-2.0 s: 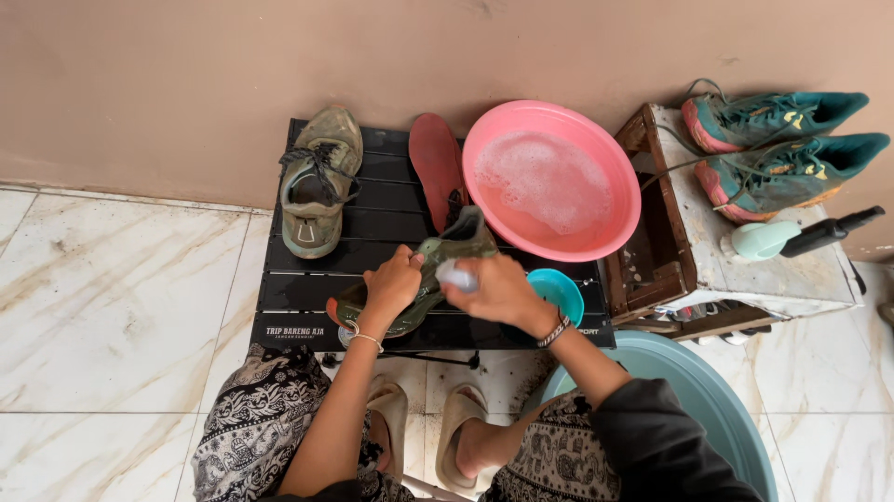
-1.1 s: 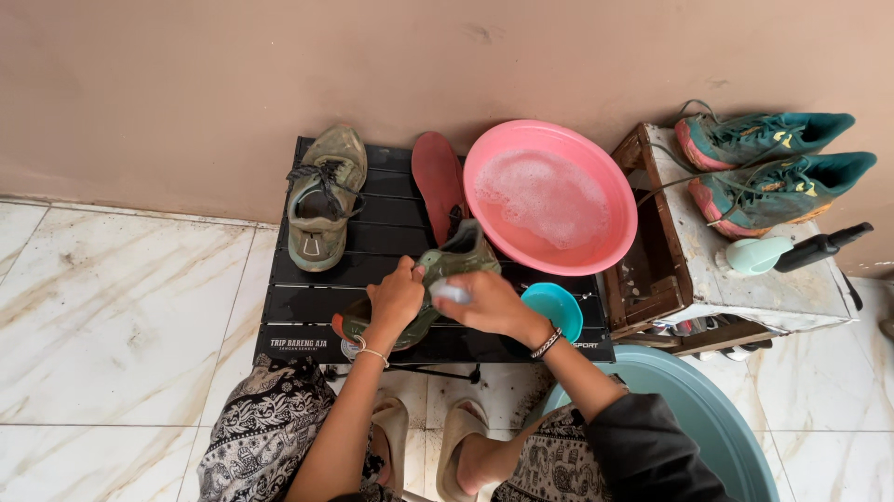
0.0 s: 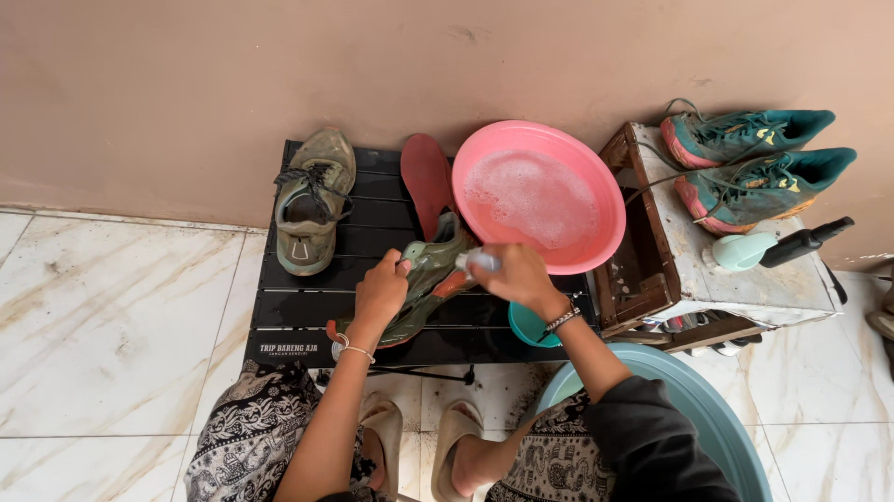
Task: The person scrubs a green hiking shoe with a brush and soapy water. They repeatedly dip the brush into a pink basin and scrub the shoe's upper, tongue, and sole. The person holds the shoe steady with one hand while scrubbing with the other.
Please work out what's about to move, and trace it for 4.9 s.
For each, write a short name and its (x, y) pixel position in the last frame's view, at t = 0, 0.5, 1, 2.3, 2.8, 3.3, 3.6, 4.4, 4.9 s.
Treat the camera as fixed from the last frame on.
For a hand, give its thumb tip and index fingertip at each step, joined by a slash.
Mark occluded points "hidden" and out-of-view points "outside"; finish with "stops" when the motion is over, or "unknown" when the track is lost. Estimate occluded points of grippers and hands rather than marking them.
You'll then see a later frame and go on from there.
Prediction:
olive green hiking shoe with orange sole, unlaced: (415, 286) (417, 290) (415, 291) (382, 305) (385, 303) (382, 300) (383, 307) stops
small white scrub brush: (478, 261) (467, 274) (467, 266) (479, 288) (462, 291) (481, 261) (476, 263) (532, 308) (481, 266)
left hand: (405, 258)/(395, 251) (405, 256)/(397, 249) (407, 257)/(400, 251) (451, 295)/(442, 297) (456, 300)/(440, 304) (460, 293)/(446, 281) (458, 313)/(408, 267) (458, 333)/(419, 288) (453, 304)/(437, 296)
right hand: (471, 271)/(479, 264) (451, 290)/(462, 281) (460, 279)/(470, 271) (466, 305)/(478, 296) (445, 301)/(459, 294) (465, 276)/(481, 263) (457, 279)/(474, 269) (521, 314)/(531, 310) (468, 276)/(485, 265)

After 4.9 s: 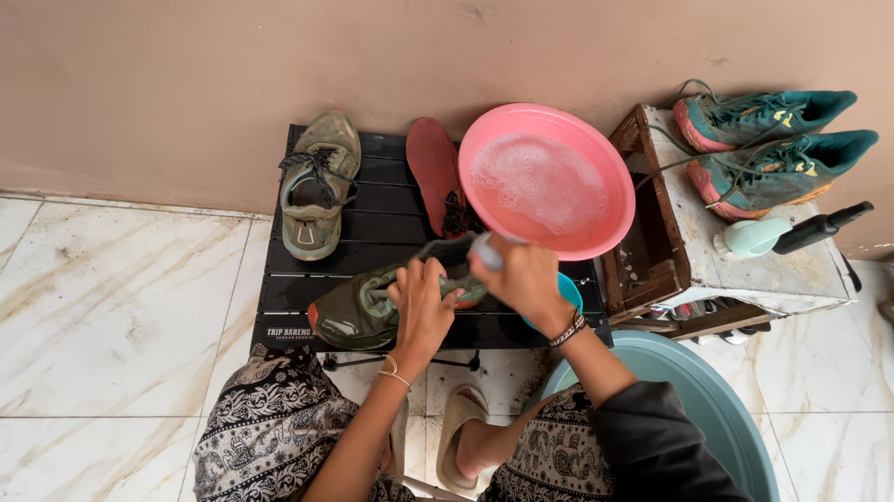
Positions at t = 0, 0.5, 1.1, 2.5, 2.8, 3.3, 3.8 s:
right hand: (473, 262)/(490, 251) (466, 272)/(473, 263) (476, 262)/(485, 256) (471, 265)/(483, 258) (466, 272)/(476, 266) (479, 258)/(490, 256) (485, 255)/(500, 251)

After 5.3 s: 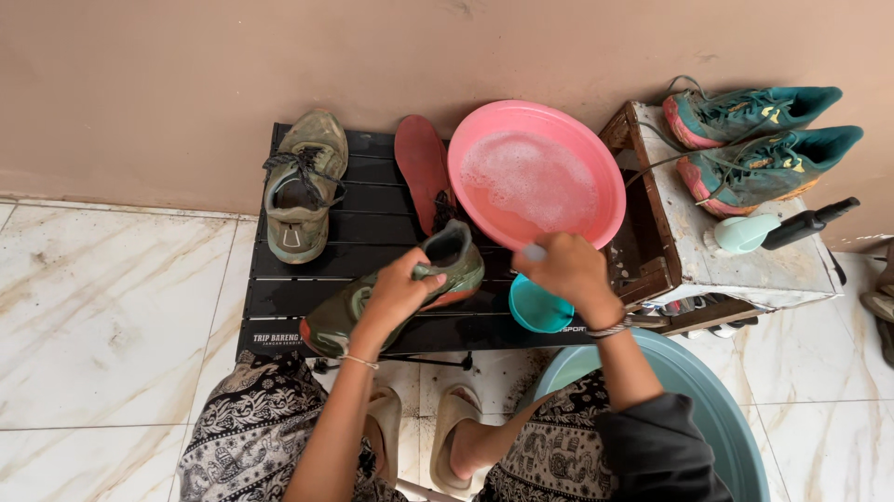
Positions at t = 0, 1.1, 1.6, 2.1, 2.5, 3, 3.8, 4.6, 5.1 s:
olive green hiking shoe with orange sole, unlaced: (394, 293) (391, 282) (392, 281) (395, 274) (393, 265) (431, 277) (419, 257) (425, 251) (425, 251)
small white scrub brush: (532, 254) (468, 282) (485, 263) (535, 295) (524, 273) (467, 283) (472, 281) (442, 320) (439, 319)
left hand: (445, 280)/(433, 272) (438, 257)/(420, 236) (434, 254)/(418, 232) (402, 284)/(365, 271) (397, 273)/(372, 268) (444, 274)/(420, 276) (430, 260)/(420, 263) (435, 259)/(434, 254) (435, 263)/(438, 259)
right hand: (513, 261)/(533, 255) (451, 300)/(467, 287) (469, 280)/(485, 264) (520, 293)/(537, 287) (514, 283)/(527, 267) (457, 303)/(467, 293) (461, 300)/(482, 296) (426, 346)/(442, 339) (425, 342)/(441, 330)

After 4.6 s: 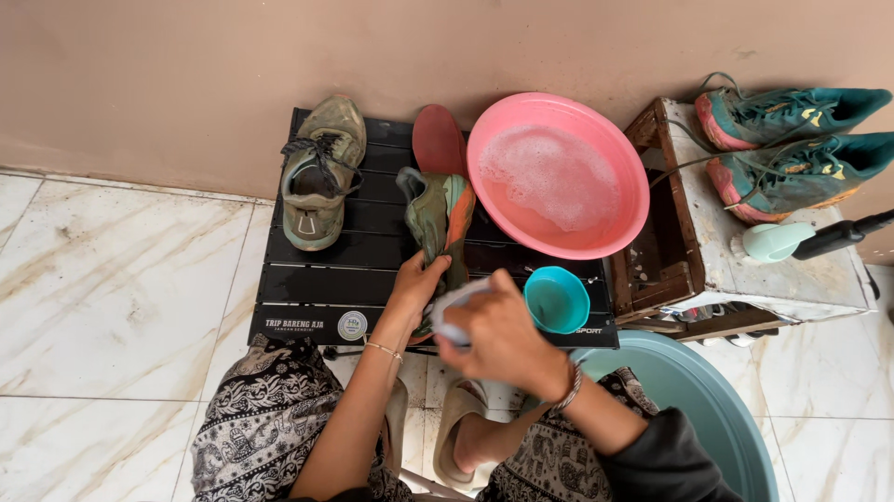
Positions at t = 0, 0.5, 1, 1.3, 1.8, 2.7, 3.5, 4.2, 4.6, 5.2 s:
olive green hiking shoe with orange sole, unlaced: (440, 244) (440, 244) (450, 266) (442, 263) (443, 270) (437, 278) (441, 275) (438, 279) stops
small white scrub brush: (455, 315) (453, 315) (545, 291) (527, 262) (461, 296) (475, 273) (491, 258) (481, 261) (533, 263) (492, 262)
left hand: (450, 253)/(449, 247) (450, 256)/(453, 252) (459, 283)/(462, 277) (449, 259)/(432, 261) (439, 263)/(439, 287) (435, 267)/(428, 285) (436, 269)/(429, 292) (433, 268)/(429, 294) (433, 268)/(428, 293) (439, 273)/(425, 289)
right hand: (438, 341)/(455, 335) (438, 337)/(455, 325) (545, 296)/(551, 293) (516, 271)/(525, 257) (444, 316)/(457, 307) (459, 291)/(479, 291) (477, 269)/(490, 260) (464, 278)/(474, 265) (521, 271)/(538, 270) (481, 277)/(482, 264)

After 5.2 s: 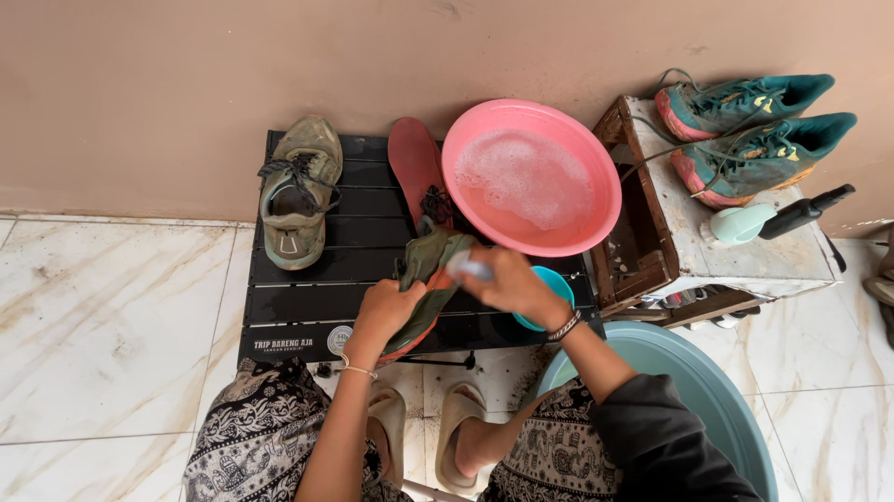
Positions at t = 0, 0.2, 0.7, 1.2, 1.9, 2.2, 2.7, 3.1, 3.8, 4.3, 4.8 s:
olive green hiking shoe with orange sole, unlaced: (422, 293) (420, 291) (423, 292) (412, 288) (388, 292) (390, 299) (404, 283) (426, 273) (413, 284) (404, 273) (402, 271)
small white scrub brush: (469, 268) (459, 277) (472, 263) (470, 268) (511, 261) (484, 254) (507, 243) (547, 297) (531, 284) (506, 273) (490, 267)
left hand: (421, 283)/(409, 301) (415, 286)/(409, 309) (415, 288)/(411, 314) (411, 284)/(399, 310) (448, 301)/(415, 247) (444, 306)/(428, 262) (442, 294)/(425, 255) (449, 303)/(470, 274) (450, 337)/(437, 289) (465, 306)/(446, 285) (458, 277)/(447, 280)
right hand: (459, 283)/(460, 271) (440, 294)/(448, 284) (459, 277)/(469, 266) (458, 281)/(465, 269) (499, 273)/(511, 265) (468, 262)/(481, 253) (492, 247)/(505, 249) (527, 290)/(541, 292) (514, 281)/(530, 281) (491, 290)/(507, 282) (481, 280)/(495, 279)

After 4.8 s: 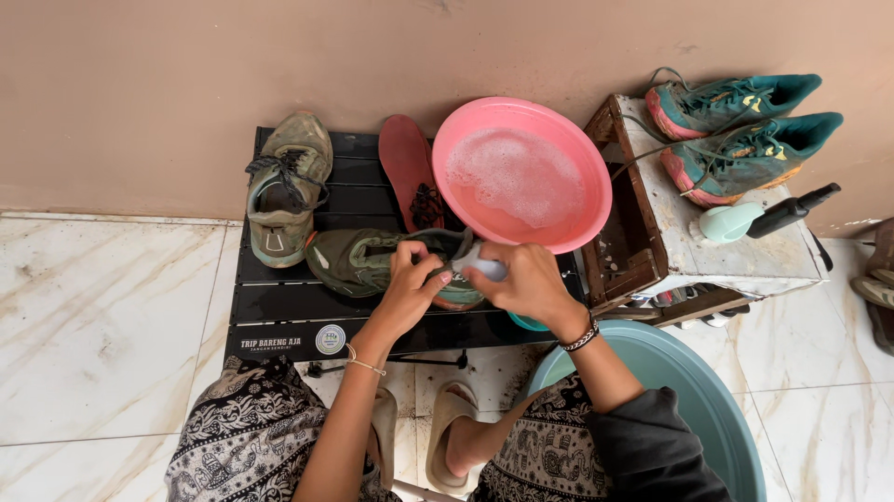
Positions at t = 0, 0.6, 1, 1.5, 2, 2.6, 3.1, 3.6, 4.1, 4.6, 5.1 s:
small white scrub brush: (479, 264) (484, 261) (469, 276) (499, 264) (513, 269) (469, 266) (453, 283) (506, 251) (520, 278) (463, 284) (485, 260)
left hand: (448, 273)/(437, 277) (443, 269)/(434, 279) (439, 264)/(433, 280) (440, 269)/(427, 284) (449, 269)/(428, 288) (424, 259)/(404, 287) (424, 266)/(404, 286) (426, 284)/(406, 302) (439, 325)/(437, 311) (451, 305)/(444, 310) (455, 306)/(445, 309)
right hand: (470, 277)/(485, 276) (473, 271)/(484, 270) (448, 290)/(459, 286) (489, 278)/(498, 271) (502, 276)/(516, 270) (456, 282)/(470, 278) (442, 300)/(456, 293) (492, 261)/(508, 255) (506, 283)/(519, 277) (447, 303)/(461, 288) (472, 270)/(488, 263)

